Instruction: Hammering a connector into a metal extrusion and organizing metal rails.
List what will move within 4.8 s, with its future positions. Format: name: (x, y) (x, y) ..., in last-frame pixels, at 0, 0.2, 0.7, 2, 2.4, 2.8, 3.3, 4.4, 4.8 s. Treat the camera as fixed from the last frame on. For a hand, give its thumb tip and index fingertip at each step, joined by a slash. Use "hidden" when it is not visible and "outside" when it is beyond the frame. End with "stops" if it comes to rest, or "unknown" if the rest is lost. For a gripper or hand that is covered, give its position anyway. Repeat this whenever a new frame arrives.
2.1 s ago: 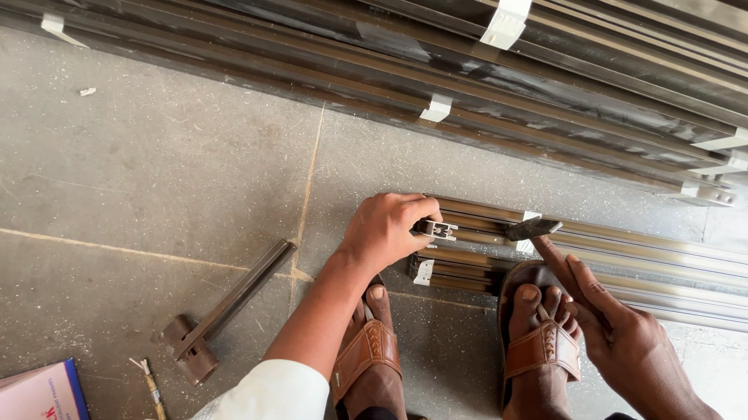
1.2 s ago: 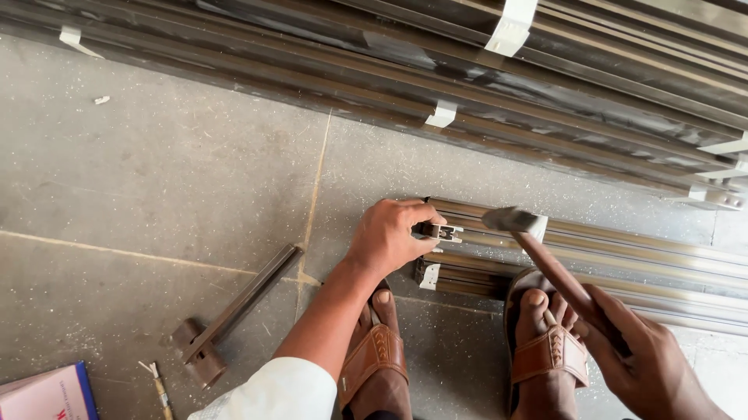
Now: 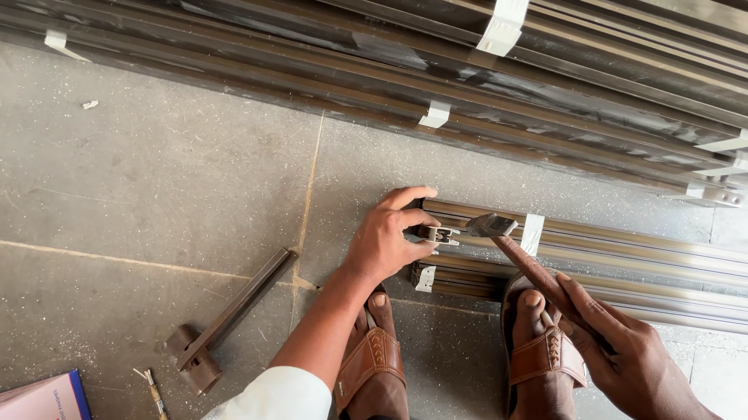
wooden-handled hammer: (529, 267) (529, 268) (527, 271) (526, 269) (526, 267) (528, 268) (529, 264) (558, 295) (552, 294)
right hand: (562, 328)/(565, 275) (560, 329)/(561, 276) (560, 329)/(549, 270) (555, 328)/(547, 267) (555, 328)/(551, 268) (556, 327)/(552, 267) (557, 321)/(555, 262) (573, 333)/(572, 302) (564, 338)/(567, 290)

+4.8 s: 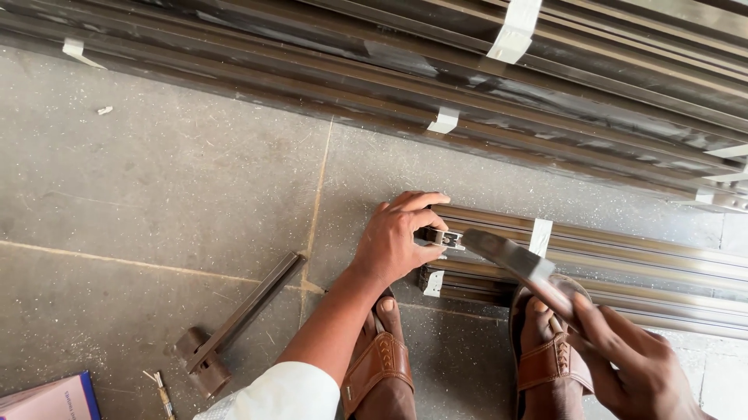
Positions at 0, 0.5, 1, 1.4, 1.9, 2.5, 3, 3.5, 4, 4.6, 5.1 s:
wooden-handled hammer: (555, 297) (533, 278) (535, 269) (534, 272) (535, 269) (534, 270) (534, 272) (535, 271) (534, 272) (604, 286) (612, 296)
left hand: (438, 248)/(438, 233) (438, 250)/(437, 235) (439, 250)/(437, 237) (444, 248)/(446, 241) (448, 236)/(445, 218) stops
right hand: (567, 342)/(570, 294) (559, 330)/(558, 281) (565, 326)/(561, 273) (562, 328)/(557, 273) (560, 326)/(559, 272) (556, 326)/(556, 272) (558, 328)/(558, 274) (558, 329)/(559, 274) (556, 329)/(559, 275) (604, 331)/(613, 316) (605, 335)/(624, 313)

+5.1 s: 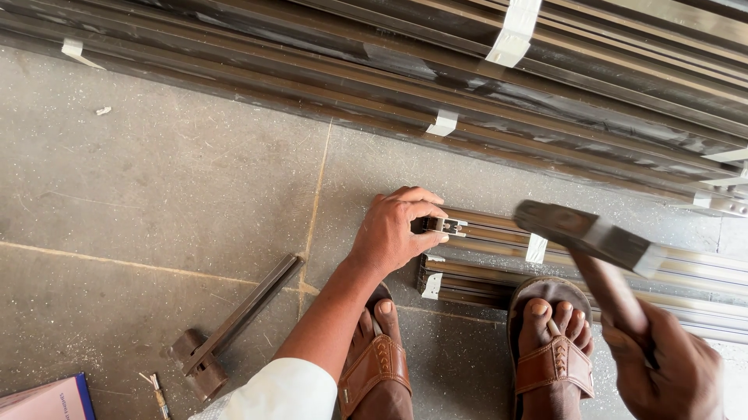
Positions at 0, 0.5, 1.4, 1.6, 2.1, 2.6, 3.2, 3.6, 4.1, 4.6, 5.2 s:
wooden-handled hammer: (610, 288) (537, 272) (548, 258) (544, 264) (532, 267) (534, 268) (532, 268) (532, 266) (533, 265) (537, 265) (541, 263)
small silver aluminium connector: (450, 226) (445, 228) (447, 224) (449, 226) (449, 232) (422, 184) (447, 212) (445, 214) (445, 214) (448, 213) (452, 213)
left hand: (445, 238)/(442, 219) (443, 237)/(440, 219) (441, 236)/(439, 217) (442, 236)/(439, 217) (444, 241)/(443, 224) (434, 205)/(425, 190) (449, 226)/(448, 189) (437, 218)/(443, 205) stops
right hand: (605, 327)/(622, 304) (563, 320)/(573, 304) (575, 310)/(581, 303) (572, 313)/(580, 298) (563, 316)/(576, 313) (565, 318)/(576, 311) (561, 315)/(569, 310) (561, 315)/(568, 309) (562, 315)/(570, 307) (563, 315)/(571, 307) (571, 324)/(581, 315)

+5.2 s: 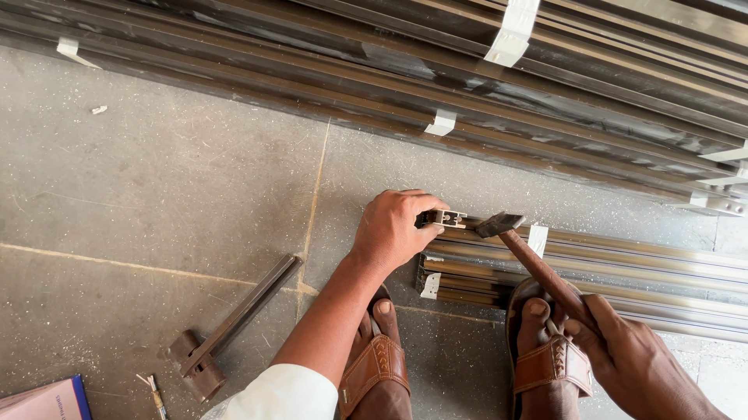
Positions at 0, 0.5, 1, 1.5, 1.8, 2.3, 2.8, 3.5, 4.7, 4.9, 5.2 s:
wooden-handled hammer: (539, 267) (605, 272) (565, 259) (570, 264) (655, 361) (708, 416) stops
small silver aluminium connector: (450, 218) (451, 220) (452, 220) (448, 217) (449, 216) (305, 173) (292, 276) stops
long-handled metal pincers: (234, 325) (234, 325) (234, 325) (234, 325) (234, 325) (234, 325) (267, 284) (396, 352) (623, 149) (592, 162) (583, 177)
left hand: (441, 225)/(446, 209) (441, 225)/(448, 209) (443, 227)/(447, 211) (440, 227)/(444, 211) (439, 227)/(445, 214) (314, 199)/(308, 175) (266, 286)/(236, 276) (275, 254)/(288, 316) (516, 134)/(490, 205) (522, 160)/(497, 217) (464, 185)/(474, 112)
right hand: (568, 329)/(578, 320) (610, 322)/(617, 305) (590, 315)/(592, 308) (609, 333)/(620, 338) (527, 337)/(538, 339) (522, 306)/(547, 297) (596, 323)/(614, 234) (614, 354)/(588, 234) (611, 333)/(590, 202) (621, 335)/(593, 204) (622, 336)/(591, 205)

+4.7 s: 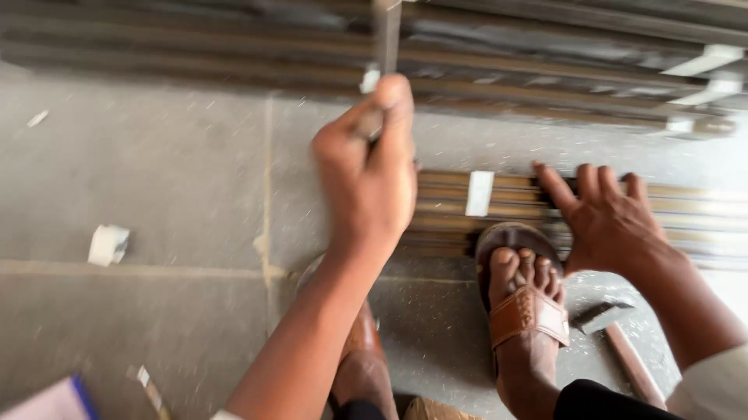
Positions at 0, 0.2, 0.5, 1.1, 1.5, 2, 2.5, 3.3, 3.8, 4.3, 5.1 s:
long-handled metal pincers: (381, 99) (379, 113) (383, 129) (382, 139) (381, 131) (379, 131) (364, 134) (371, 149) (370, 150) (372, 151) (367, 138)
left hand: (383, 95)/(388, 166) (397, 120)/(397, 178) (372, 149)/(360, 76) (379, 150)/(405, 122) (379, 144)/(394, 79) (384, 137)/(401, 102) (375, 129)/(394, 72) (373, 166)/(398, 102) (379, 157)/(398, 149) (375, 166)/(406, 111) (347, 145)/(349, 69)

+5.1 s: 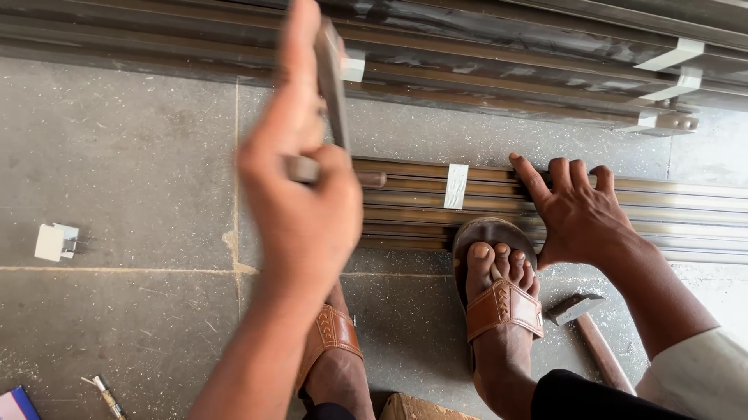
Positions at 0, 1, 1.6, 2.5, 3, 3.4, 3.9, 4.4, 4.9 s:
long-handled metal pincers: (333, 138) (353, 162) (347, 185) (338, 177) (331, 198) (351, 206) (350, 231) stops
left hand: (312, 136)/(309, 46) (346, 184)/(307, 61) (340, 185)/(367, 171) (329, 183)/(335, 107) (327, 177)/(328, 88) (349, 219)/(312, 123) (348, 217)/(372, 207) (355, 214)/(375, 213) (341, 223)/(373, 194)

